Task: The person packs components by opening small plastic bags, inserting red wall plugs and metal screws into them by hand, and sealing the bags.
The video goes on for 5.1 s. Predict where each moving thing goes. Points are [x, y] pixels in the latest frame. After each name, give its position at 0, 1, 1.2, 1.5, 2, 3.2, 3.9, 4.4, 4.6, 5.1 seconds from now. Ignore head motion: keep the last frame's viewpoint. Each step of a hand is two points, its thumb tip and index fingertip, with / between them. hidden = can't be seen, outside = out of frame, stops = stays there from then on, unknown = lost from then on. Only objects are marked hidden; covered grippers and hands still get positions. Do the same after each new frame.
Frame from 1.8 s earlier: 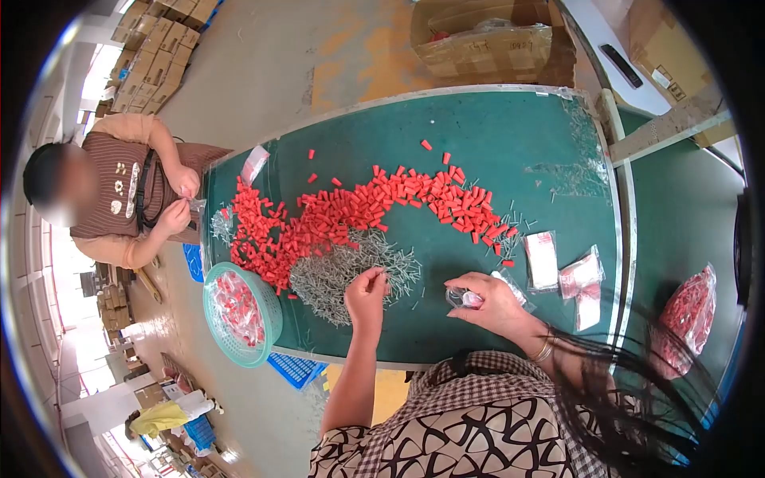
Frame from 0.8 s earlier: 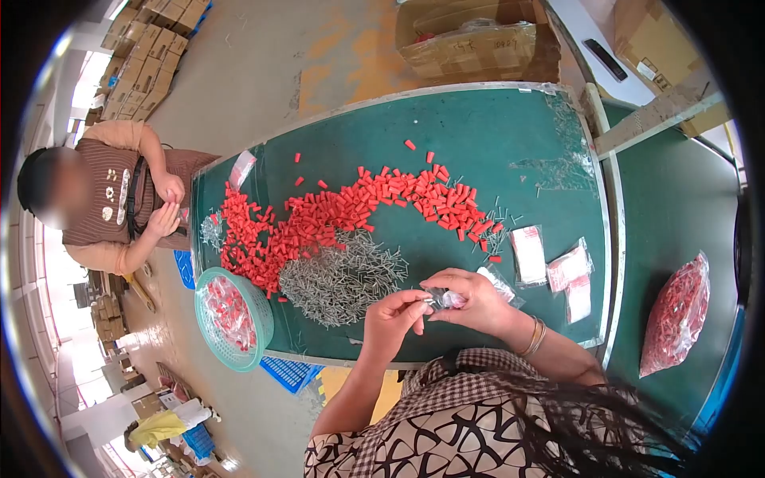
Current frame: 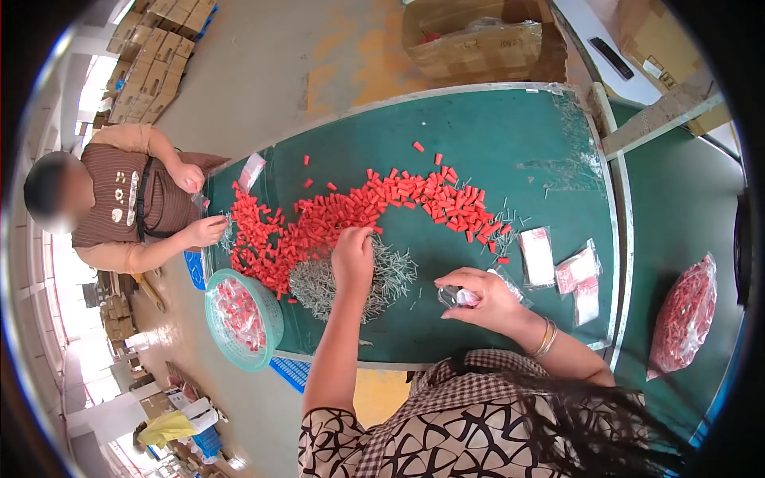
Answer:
small clear zip bag: [448, 295] [449, 288] [451, 286] [455, 277] [448, 284] [442, 277] [439, 280] [447, 283] [444, 283] [236, 324]
folded bundle of empty zip bags: [467, 298] [468, 290] [471, 289] [473, 280] [465, 286] [478, 271] [464, 280] [473, 279] [473, 278] [478, 267]
left hand: [369, 239]/[369, 230] [370, 240]/[369, 230] [370, 226]/[368, 220] [391, 240]/[389, 234] [427, 295]/[441, 281] [423, 285]/[420, 281] [433, 281]/[431, 279] [441, 287]/[438, 283] [443, 286]/[440, 284] [256, 331]/[250, 328]
right hand: [449, 318]/[441, 284] [448, 310]/[441, 275] [451, 310]/[445, 274] [452, 298]/[448, 265] [446, 305]/[438, 271] [456, 276]/[456, 279] [450, 285]/[447, 279] [455, 287]/[456, 281] [454, 287]/[455, 284] [457, 273]/[453, 272]

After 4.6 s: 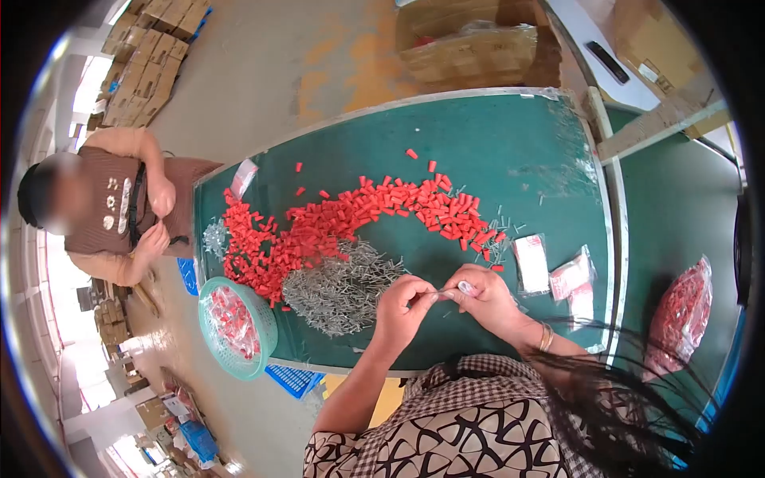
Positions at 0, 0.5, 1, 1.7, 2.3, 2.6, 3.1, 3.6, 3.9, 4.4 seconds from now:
small clear zip bag: [439, 293] [230, 335] hidden hidden hidden hidden hidden hidden hidden hidden
folded bundle of empty zip bags: [467, 288] [472, 277] [452, 295] [455, 289] [461, 278] [484, 260] [464, 285] [468, 284] stops
small clear zip bag: hidden hidden hidden [449, 307] [448, 299] [423, 289] [433, 289] [442, 301] [440, 305] [443, 292]
left hand: [437, 296]/[435, 294] [251, 342]/[244, 338] [439, 302]/[442, 299] [443, 302]/[444, 295] [435, 290]/[438, 293] [410, 287]/[417, 288] [420, 292]/[427, 290] [429, 294]/[431, 286] [432, 289]/[429, 272] [437, 292]/[438, 286]
right hand: [448, 297]/[450, 294] [451, 283]/[448, 282] [439, 292]/[430, 290] [444, 283]/[435, 283] [451, 272]/[439, 271] [471, 257]/[463, 252] [442, 291]/[440, 289] [448, 294]/[446, 296] [447, 296]/[452, 297] [445, 289]/[463, 296]

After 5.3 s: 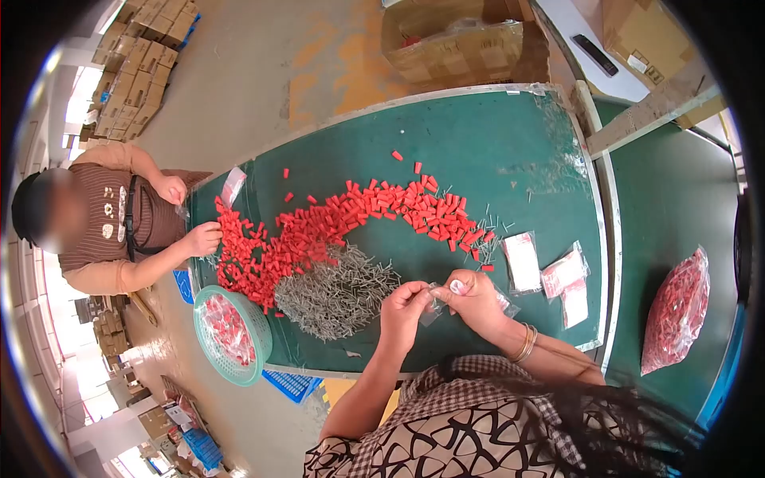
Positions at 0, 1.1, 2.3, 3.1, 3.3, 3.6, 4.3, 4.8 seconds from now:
small clear zip bag: [432, 305] [427, 281] [436, 280] [444, 296] [446, 294] [446, 297] [443, 286] [439, 291]
left hand: [428, 291]/[430, 287] [432, 291]/[427, 288] [426, 284]/[420, 274] [433, 295]/[423, 266] [369, 271]/[368, 263] [341, 250]/[336, 237] [381, 271]/[380, 264] [426, 303]/[433, 292]
right hand: [436, 291]/[445, 297] [440, 297]/[451, 297] [449, 295]/[452, 293] [443, 317]/[438, 286] [446, 320]/[439, 284] [448, 320]/[440, 286] [446, 307]/[438, 273] [439, 310]/[433, 278]

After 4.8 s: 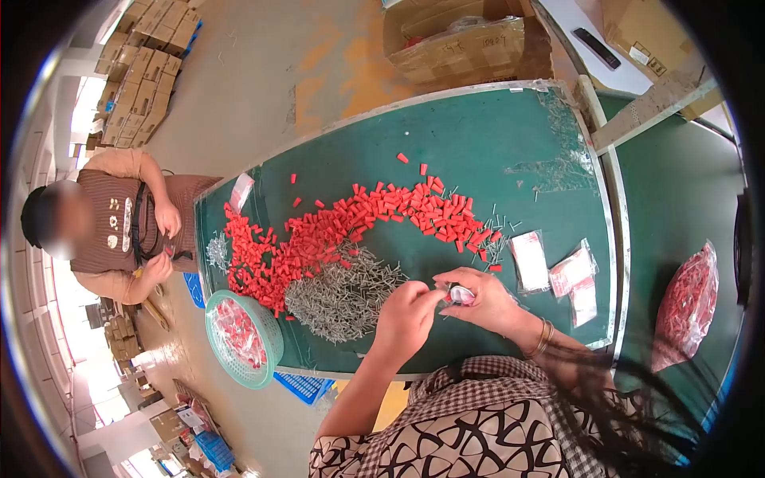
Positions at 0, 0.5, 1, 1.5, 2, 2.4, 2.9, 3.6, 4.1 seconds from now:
red wall plug: hidden hidden [382, 260] [411, 274] [445, 290] [449, 293] [453, 296] [449, 292] [445, 293]
left hand: [433, 305]/[440, 294] [390, 273]/[389, 263] [378, 262]/[375, 256] [438, 301]/[448, 285] [441, 310]/[448, 300] [441, 309]/[447, 296] [370, 267]/[367, 262] [362, 270]/[365, 268] [378, 277]/[380, 273]

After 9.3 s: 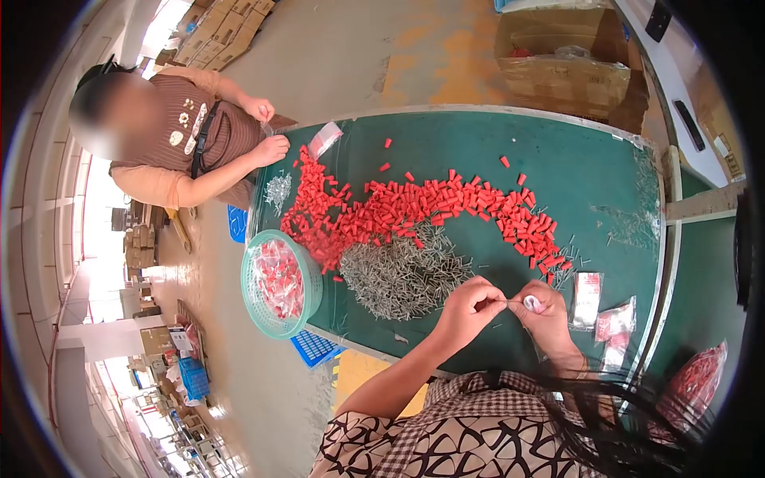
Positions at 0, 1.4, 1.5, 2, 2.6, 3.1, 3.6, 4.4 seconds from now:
left hand: [502, 305]/[500, 301] [509, 321]/[509, 313] [508, 318]/[506, 311] [469, 342]/[474, 335] [382, 359]/[383, 356] [246, 192]/[248, 188] [244, 190]/[245, 187] [407, 343]/[411, 341]
right hand: [509, 306]/[514, 305] [511, 307]/[500, 301] [515, 304]/[505, 300] [523, 298]/[514, 298] [452, 340]/[449, 337] [479, 352]/[471, 342] [507, 365]/[499, 351] [435, 354]/[450, 359]

